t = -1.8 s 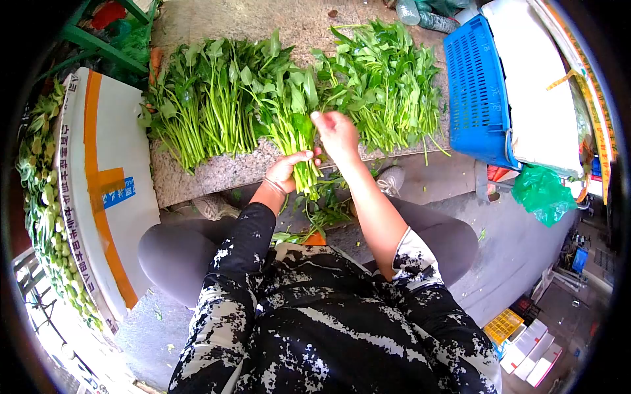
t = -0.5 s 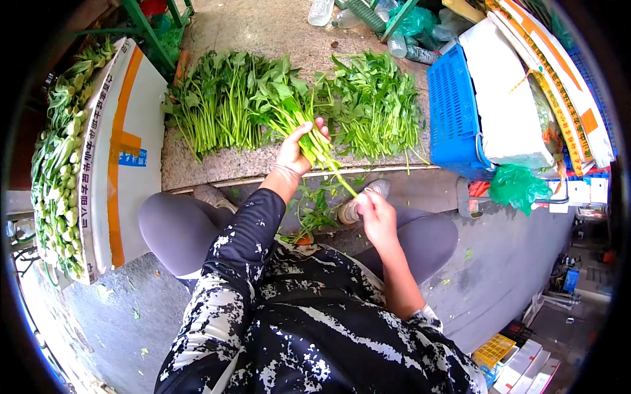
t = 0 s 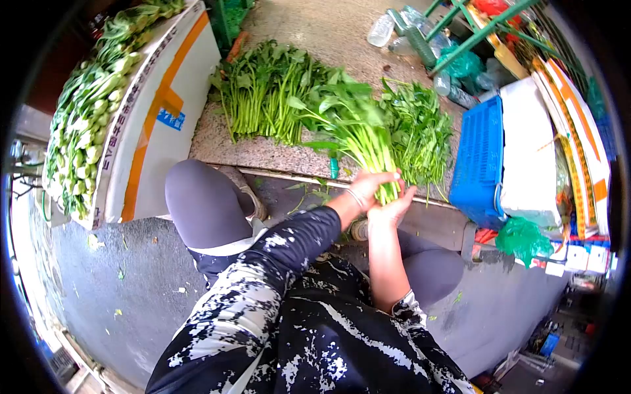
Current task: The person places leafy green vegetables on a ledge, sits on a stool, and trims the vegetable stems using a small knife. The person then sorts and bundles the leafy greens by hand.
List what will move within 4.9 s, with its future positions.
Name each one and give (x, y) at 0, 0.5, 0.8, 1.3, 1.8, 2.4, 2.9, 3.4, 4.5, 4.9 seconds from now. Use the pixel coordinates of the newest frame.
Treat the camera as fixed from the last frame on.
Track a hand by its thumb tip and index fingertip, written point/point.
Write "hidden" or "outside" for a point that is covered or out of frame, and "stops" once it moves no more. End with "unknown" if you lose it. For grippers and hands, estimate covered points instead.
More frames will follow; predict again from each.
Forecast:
bunch of water spinach: (363, 133) (395, 142) (349, 131) (283, 103) (286, 120) (285, 130) (288, 29) (265, 83) hidden hidden
small knife with teal handle: (334, 165) (334, 165) (335, 163) (337, 160) (330, 157) (340, 168) (343, 180) (328, 182) (328, 171) hidden
left hand: (396, 174)/(395, 166) (379, 211)/(368, 178) (354, 189)/(354, 178) (321, 113)/(321, 107) (323, 115)/(324, 115) (323, 125)/(324, 124) (306, 72)/(307, 62) (281, 114)/(270, 120) (328, 162)/(327, 156) (370, 163)/(365, 156)
right hand: (417, 189)/(401, 175) (384, 171)/(382, 169) (362, 151)/(349, 152) (335, 169)/(342, 168) (329, 167)/(340, 157) (336, 180)/(342, 179) (337, 191)/(340, 190) (325, 189)/(329, 190) (344, 227)/(346, 226) (436, 180)/(435, 186)

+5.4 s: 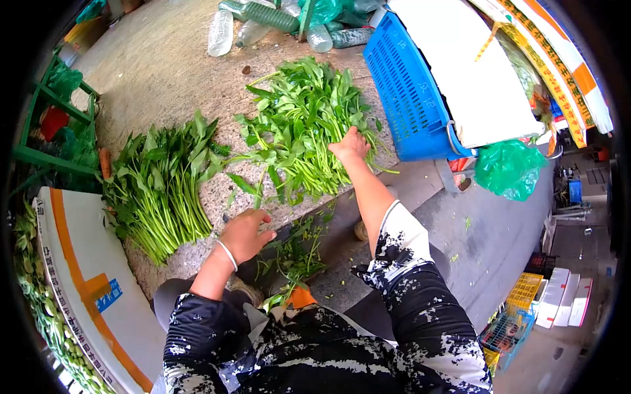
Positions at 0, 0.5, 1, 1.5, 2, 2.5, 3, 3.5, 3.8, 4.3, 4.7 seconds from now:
bunch of water spinach: hidden hidden hidden hidden (289, 167) (289, 166) (285, 164) (272, 168) (268, 169) (249, 167) (239, 170)
loose pile of water spinach: (306, 126) (302, 128) (302, 143) stops
left hand: (272, 235)/(265, 222) (276, 241)/(270, 228) (276, 201)/(269, 201) (302, 170)/(300, 173) (277, 169)/(291, 169) (295, 170)/(298, 170) (285, 168)/(292, 170) (278, 177)/(288, 176) (272, 175)/(283, 175) (262, 181)/(272, 175) (249, 186)/(260, 175)
right hand: (335, 146)/(355, 130) (315, 160)/(319, 152) (337, 160)/(346, 151) (311, 173)/(333, 161) (321, 170)/(332, 159) (335, 169)/(341, 168) (306, 178)/(312, 167) (320, 171)/(318, 165) (292, 186)/(293, 182) (309, 163)/(315, 157) (329, 146)/(335, 150)

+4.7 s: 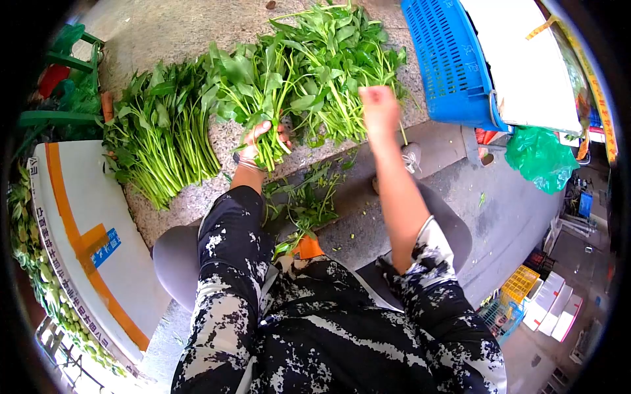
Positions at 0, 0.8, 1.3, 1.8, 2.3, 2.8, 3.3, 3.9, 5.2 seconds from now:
bunch of water spinach: (256, 103) (266, 110) (265, 107) (263, 101) (275, 109) (246, 104) (255, 104) (257, 102) (270, 102)
left hand: (267, 122)/(280, 111) (283, 133)/(290, 132) (284, 130)/(295, 127) (275, 124)/(288, 112) (294, 136)/(302, 135) (259, 120)/(271, 115) (273, 125)/(285, 122) (275, 124)/(286, 124) (277, 130)/(294, 127)
right hand: (362, 87)/(368, 93) (307, 135)/(308, 130) (318, 134)/(317, 129) (363, 104)/(364, 109) (317, 122)/(320, 124) (373, 95)/(372, 94) (367, 104)/(366, 110) (378, 95)/(373, 95) (274, 124)/(310, 112)

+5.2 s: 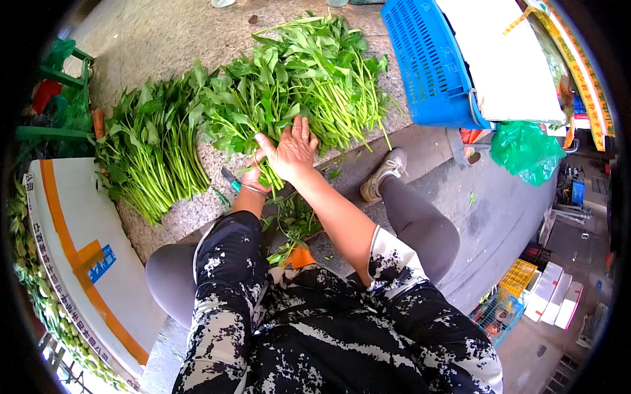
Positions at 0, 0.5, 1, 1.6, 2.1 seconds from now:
left hand: (263, 144)/(279, 139) (261, 146)/(279, 137) (256, 150)/(275, 141) (261, 150)/(279, 143) (267, 131)/(280, 124)
right hand: (258, 138)/(293, 124) (315, 101)/(319, 99) (375, 87)/(376, 89) (309, 138)/(322, 132) (314, 112)/(319, 115)

